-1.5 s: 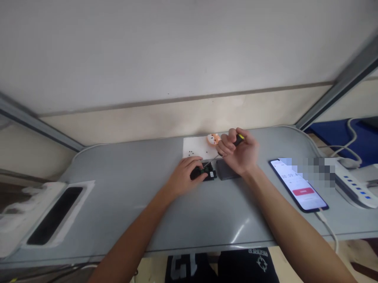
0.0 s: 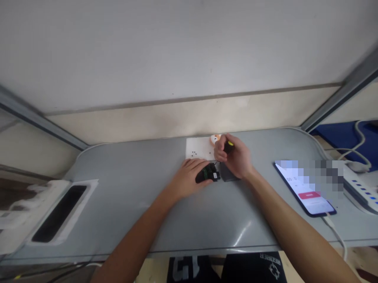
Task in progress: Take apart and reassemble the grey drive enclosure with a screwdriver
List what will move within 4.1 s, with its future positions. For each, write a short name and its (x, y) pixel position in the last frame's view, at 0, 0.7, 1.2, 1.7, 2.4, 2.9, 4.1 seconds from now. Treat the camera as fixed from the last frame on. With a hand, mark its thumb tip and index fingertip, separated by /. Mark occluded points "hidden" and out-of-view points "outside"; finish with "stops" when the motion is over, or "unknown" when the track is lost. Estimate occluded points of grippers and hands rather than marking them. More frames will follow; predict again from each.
left hand: (212, 180)/(212, 164) (210, 179)/(210, 175) stops
right hand: (226, 134)/(225, 150) (223, 136)/(218, 151) (229, 132)/(223, 149) (226, 133)/(216, 141) (225, 134)/(218, 143) (222, 134)/(224, 148) (226, 133)/(222, 144)

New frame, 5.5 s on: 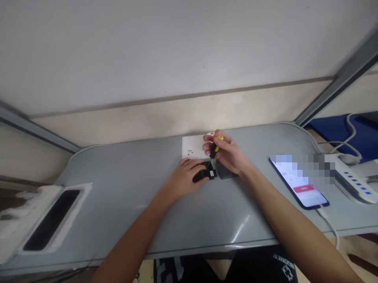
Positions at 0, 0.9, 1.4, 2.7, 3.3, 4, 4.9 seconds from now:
black and yellow screwdriver: (214, 150) (221, 147) (222, 144) (217, 147) (220, 145) (218, 141) (215, 152)
right hand: (215, 138)/(217, 142) (221, 131)/(218, 145) (217, 135)/(219, 141) (213, 135)/(216, 140) (212, 137)/(215, 145) (222, 128)/(217, 139) (220, 134)/(221, 145)

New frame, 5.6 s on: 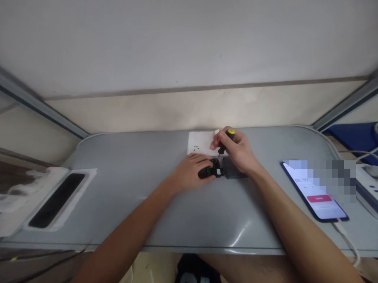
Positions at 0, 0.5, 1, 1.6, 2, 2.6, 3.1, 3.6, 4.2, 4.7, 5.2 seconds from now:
black and yellow screwdriver: (223, 146) (224, 149) (221, 145) (231, 137) (231, 137) (222, 139) (224, 141) stops
left hand: (214, 176)/(212, 170) (214, 176)/(213, 170) (213, 173)/(214, 169) (212, 174)/(214, 169) (197, 154)/(200, 152) (199, 156)/(200, 156) (197, 155)/(199, 157) (197, 156)/(199, 157) (196, 158)/(199, 158) (192, 155)/(197, 157) (199, 158)/(200, 160)
right hand: (222, 133)/(220, 143) (222, 136)/(228, 143) (221, 127)/(217, 135) (240, 122)/(239, 129) (244, 121)/(238, 128) (237, 122)/(229, 131) (234, 123)/(230, 132) (230, 125)/(229, 134) (234, 123)/(229, 132) (227, 127)/(227, 135) (234, 125)/(229, 133)

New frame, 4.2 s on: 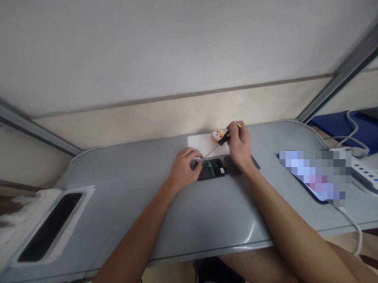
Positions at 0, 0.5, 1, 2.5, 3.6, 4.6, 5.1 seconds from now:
black and yellow screwdriver: (223, 141) (222, 142) (223, 141) (216, 145) (209, 145) (213, 144) (216, 143)
right hand: (233, 122)/(229, 131) (227, 126)/(226, 133) (233, 123)/(228, 132) (220, 130)/(219, 136) (218, 125)/(201, 133) (214, 126)/(213, 135) (211, 129)/(216, 133)

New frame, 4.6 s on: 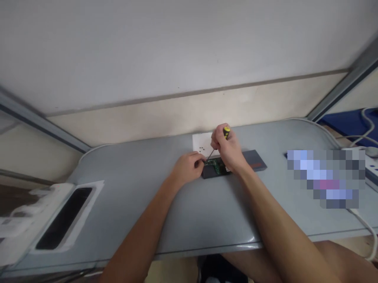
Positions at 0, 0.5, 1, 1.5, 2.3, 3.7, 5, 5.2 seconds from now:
black and yellow screwdriver: (219, 141) (222, 140) (243, 149) (237, 158) (245, 126) (232, 136) (233, 143) (233, 141)
grey enclosure cover: (251, 161) (251, 161) (248, 163) (233, 163) (223, 165) (219, 158) stops
left hand: (199, 161)/(207, 162) (200, 162)/(209, 163) (207, 183)/(210, 157) (209, 180)/(211, 159) (213, 182)/(213, 150) (201, 155)/(209, 161) (208, 160)/(213, 157) (209, 160)/(212, 158)
right hand: (221, 123)/(219, 132) (217, 126)/(222, 131) (244, 161)/(233, 144) (238, 173)/(224, 158) (246, 113)/(239, 119) (253, 119)/(239, 132) (249, 119)/(237, 136) (253, 117)/(241, 134)

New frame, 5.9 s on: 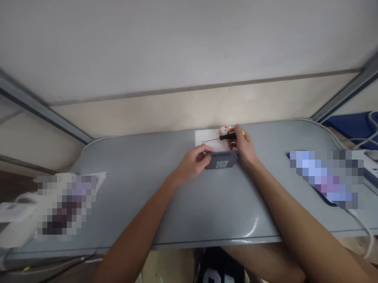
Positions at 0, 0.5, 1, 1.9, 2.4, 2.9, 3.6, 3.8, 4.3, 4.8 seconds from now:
black and yellow screwdriver: (223, 138) (222, 138) (224, 138) (243, 140) (242, 141) (243, 140) (230, 136) (224, 138) (228, 135) (241, 130)
enclosure base with green circuit board: (221, 161) (220, 162) (220, 162) (212, 162) (212, 161) (213, 161) (209, 160) (209, 160) (213, 160) (224, 163)
grey enclosure cover: (221, 155) (220, 155) (220, 155) (215, 156) (216, 154) (214, 155) (210, 153) (210, 153) (214, 152) (223, 160)
left hand: (211, 156)/(214, 156) (198, 147)/(205, 149) (201, 147)/(205, 146) (214, 159)/(218, 155) (216, 159)/(219, 158) (215, 159)/(220, 160) (203, 151)/(209, 149) (193, 146)/(197, 148) (205, 159)/(205, 152) (216, 156)/(215, 156)
right hand: (238, 124)/(229, 134) (234, 125)/(226, 135) (237, 124)/(229, 135) (254, 125)/(251, 133) (253, 125)/(250, 134) (252, 125)/(250, 134) (246, 122)/(238, 132) (237, 124)/(228, 134) (244, 121)/(234, 132) (260, 118)/(250, 127)

